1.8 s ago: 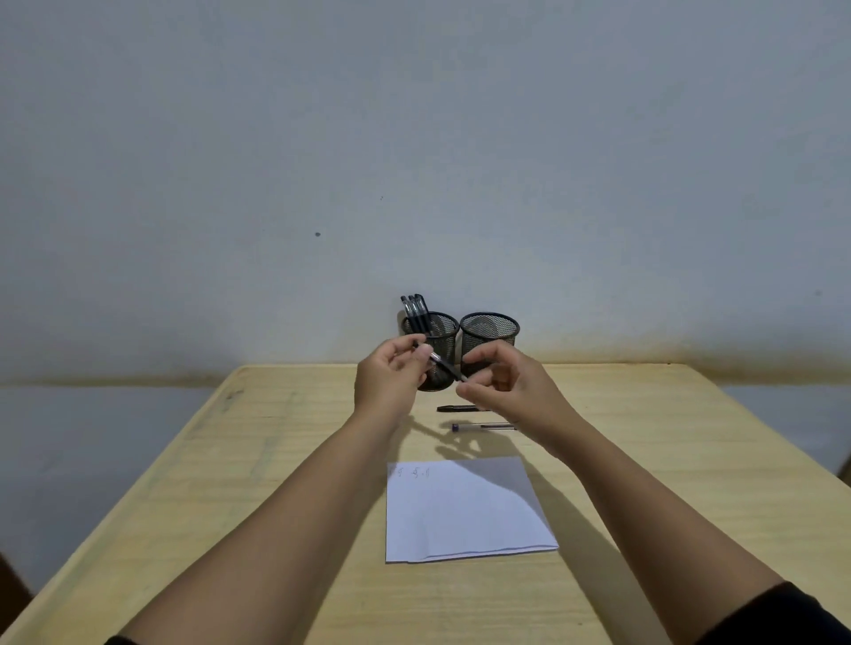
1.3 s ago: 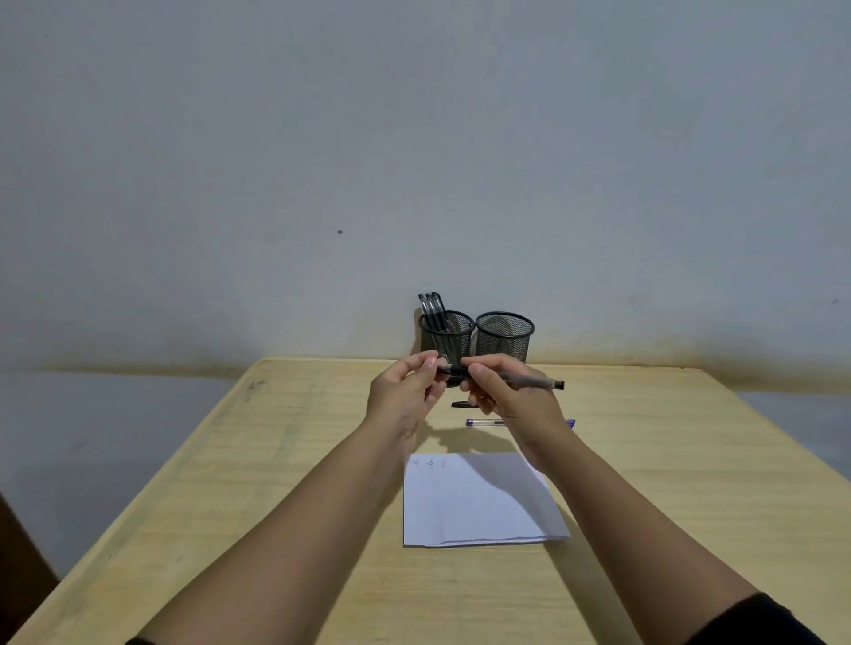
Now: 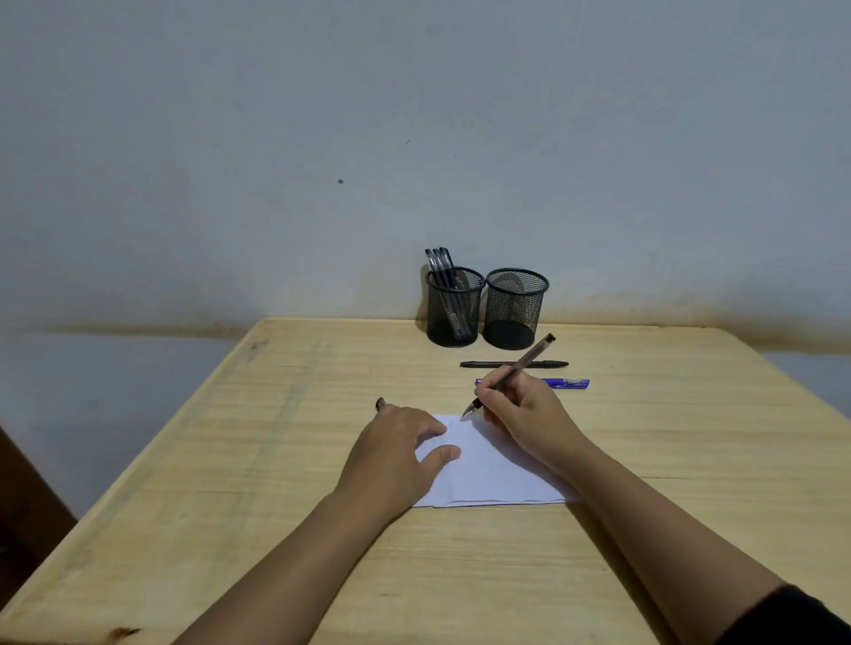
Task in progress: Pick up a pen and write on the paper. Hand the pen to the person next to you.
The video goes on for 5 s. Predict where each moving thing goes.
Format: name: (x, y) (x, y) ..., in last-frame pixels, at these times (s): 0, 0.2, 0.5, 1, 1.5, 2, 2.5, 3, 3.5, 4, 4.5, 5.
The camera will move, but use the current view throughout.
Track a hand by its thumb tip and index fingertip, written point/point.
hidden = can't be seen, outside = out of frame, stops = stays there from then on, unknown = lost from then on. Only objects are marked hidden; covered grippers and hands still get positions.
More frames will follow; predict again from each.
clear pen with black grip: (509, 374) (506, 378) (507, 378) (518, 372) (517, 359) (499, 339) (507, 353) (472, 343) (533, 335) (758, 373) outside outside
clear pen cap with black clip: (380, 403) (380, 403) (380, 403) (386, 394) (392, 385) (427, 358) (449, 364) (421, 308) (500, 291) (723, 314) outside outside
left hand: (457, 440)/(446, 418) (457, 439)/(446, 416) (457, 443)/(445, 420) (426, 409)/(427, 395) (383, 386)/(390, 373) (425, 355)/(428, 350) (438, 364)/(446, 357) (431, 294)/(419, 292) (469, 313)/(451, 296) (666, 377)/(639, 343) outside outside
right hand: (481, 387)/(475, 393) (479, 393)/(470, 402) (482, 391)/(474, 397) (489, 382)/(484, 388) (489, 357)/(485, 361) (471, 336)/(473, 343) (471, 354)/(470, 359) (465, 329)/(461, 296) (515, 316)/(512, 292) (736, 343)/(732, 326) outside outside

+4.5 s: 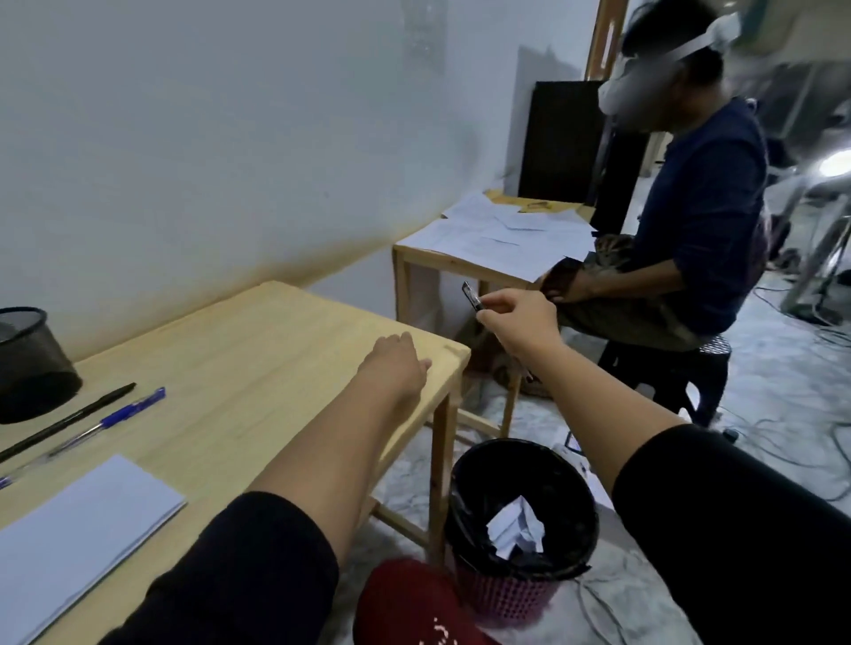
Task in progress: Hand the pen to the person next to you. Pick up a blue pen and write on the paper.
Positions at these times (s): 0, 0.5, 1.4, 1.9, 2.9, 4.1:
clear pen with black grip: (484, 317) (552, 389) hidden hidden hidden hidden
clear pen cap with black clip: (471, 295) (532, 353) hidden hidden hidden hidden
blue pen: (82, 436) (82, 436) (82, 436) (84, 432) (87, 422) (107, 386)
blue pen cap: (144, 402) (144, 402) (144, 402) hidden hidden outside
left hand: (427, 358)/(403, 333) (446, 347)/(425, 330) (410, 327)/(389, 320) (167, 310)/(139, 310) (2, 439)/(3, 417) outside
right hand: (481, 312)/(478, 301) (538, 369)/(534, 361) (466, 312)/(468, 295) (273, 300)/(284, 288) (96, 414)/(85, 417) outside

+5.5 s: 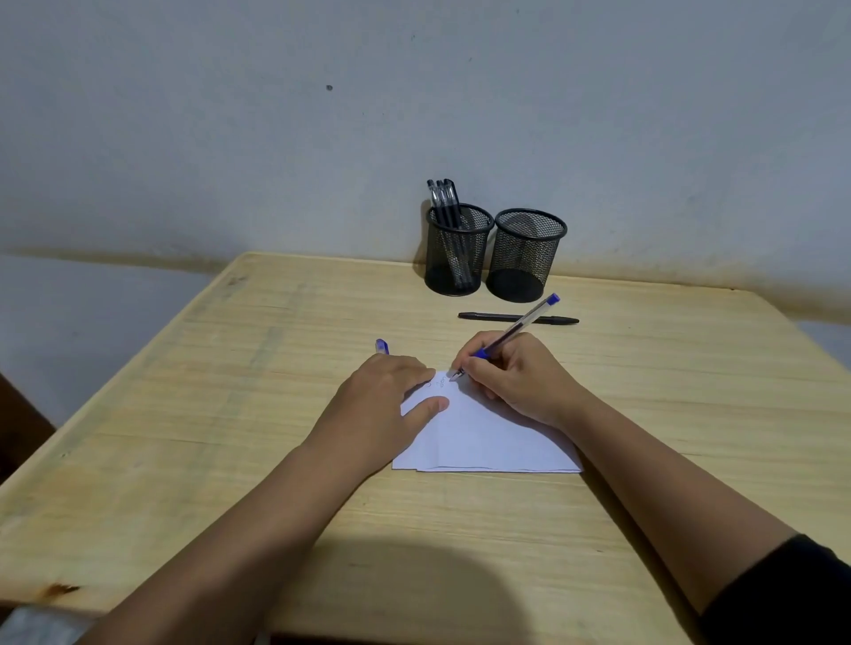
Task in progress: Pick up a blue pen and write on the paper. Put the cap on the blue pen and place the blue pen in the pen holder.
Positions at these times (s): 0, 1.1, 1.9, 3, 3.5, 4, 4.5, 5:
blue pen: (507, 335) (532, 323) (506, 305) (527, 287) (474, 278) (601, 170) (601, 171) (546, 226)
blue pen cap: (382, 347) (382, 347) (382, 334) (448, 261) (440, 209) (619, 108) (636, 139) (569, 210)
left hand: (444, 392)/(436, 361) (441, 389)/(437, 357) (384, 330)/(383, 320) (450, 254)/(445, 244) (437, 204)/(444, 174) (556, 157)/(548, 141) (536, 220)/(525, 222) (534, 223)/(528, 229)
right hand: (466, 358)/(456, 377) (486, 332)/(472, 348) (469, 302)/(460, 308) (484, 266)/(484, 276) (486, 260)/(487, 229) (606, 149)/(641, 89) (614, 165)/(644, 121) (567, 211)/(569, 194)

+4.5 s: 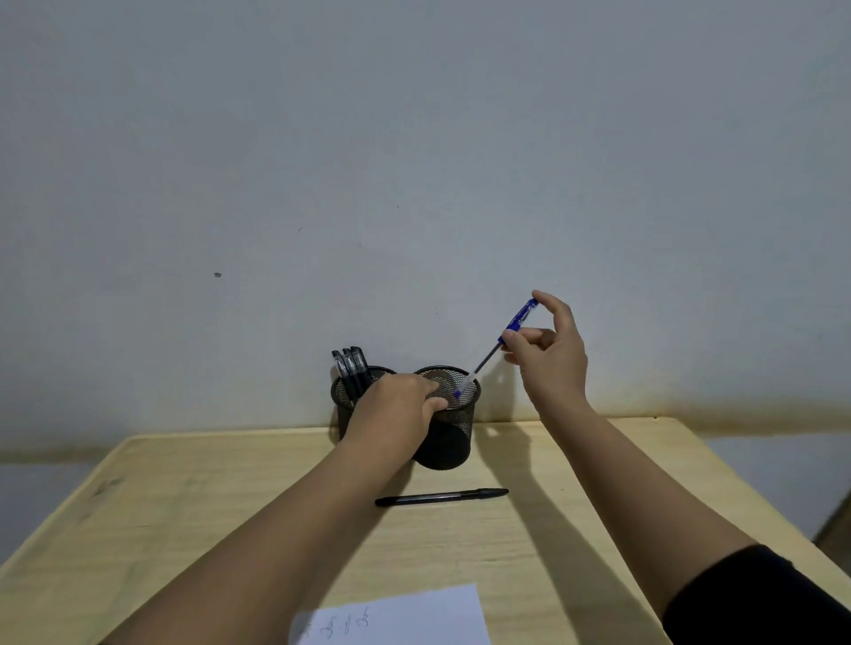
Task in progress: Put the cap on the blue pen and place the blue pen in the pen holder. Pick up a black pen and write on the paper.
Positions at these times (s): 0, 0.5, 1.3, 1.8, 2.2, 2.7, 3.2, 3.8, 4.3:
blue pen: (496, 348) (455, 397) (451, 409) stops
blue pen cap: (525, 313) (477, 374) stops
solid black pen: (441, 497) (441, 497) (458, 495) (452, 488) (447, 475) (406, 566) (394, 543) (438, 583) (473, 562)
solid black pen cap: (487, 493) (487, 493) (493, 485) (497, 480) (473, 420) (338, 517) (293, 565) (234, 631) hidden
left hand: (444, 392)/(436, 387) (443, 395)/(439, 396) (436, 491)/(437, 460) (419, 494)/(430, 485) (433, 496)/(440, 480) (323, 483)/(334, 468) (277, 544)/(280, 547) (216, 583)/(237, 570) (305, 639)/(318, 592)
right hand: (511, 333)/(530, 292) (477, 372)/(477, 354) (477, 493)/(477, 470) (482, 484)/(478, 481) (463, 436)/(459, 437) (343, 563)/(346, 500) (358, 559)/(330, 557) (405, 576)/(374, 572) (403, 591)/(390, 592)

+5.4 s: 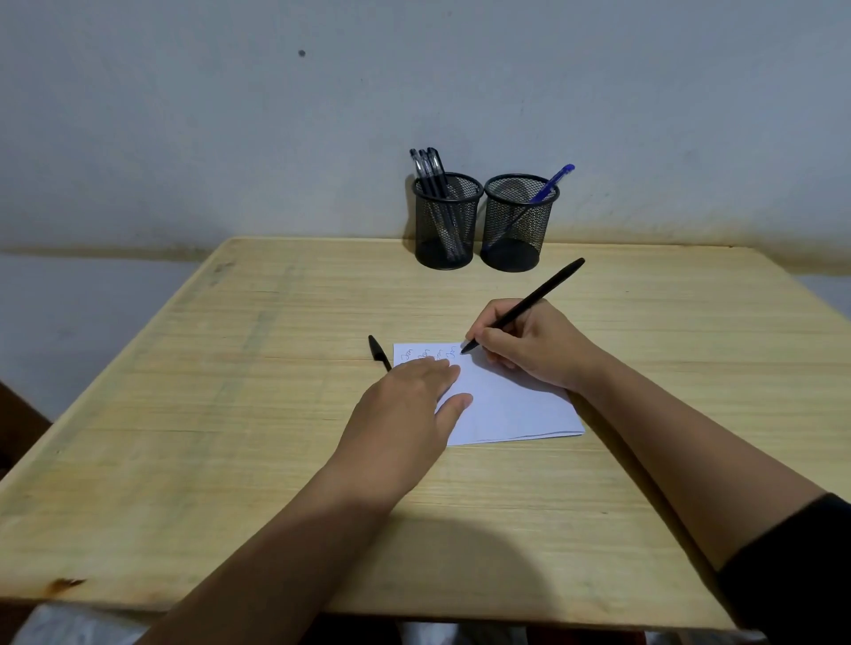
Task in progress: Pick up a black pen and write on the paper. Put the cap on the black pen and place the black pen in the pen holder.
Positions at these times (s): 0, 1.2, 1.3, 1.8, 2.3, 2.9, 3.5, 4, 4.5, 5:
solid black pen: (523, 306) (555, 294) (559, 292) (544, 279) (519, 287) (502, 311) (502, 274) (602, 125) (558, 176) (533, 203)
solid black pen cap: (379, 351) (376, 352) (372, 343) (383, 264) (428, 248) (449, 267) (493, 193) (665, 55) (596, 133) hidden
left hand: (469, 385)/(462, 346) (397, 339)/(383, 322) (388, 337)/(381, 326) (381, 266)/(384, 238) (422, 247)/(422, 215) (445, 257)/(443, 233) (485, 186)/(485, 148) (524, 186)/(502, 176) (520, 196)/(497, 199) (520, 198)/(499, 185)
right hand: (479, 329)/(468, 344) (505, 297)/(489, 311) (511, 292)/(492, 304) (505, 260)/(480, 258) (482, 272)/(477, 266) (464, 296)/(463, 287) (487, 243)/(513, 207) (625, 104)/(678, 28) (574, 164)/(598, 124) (563, 170)/(573, 155)

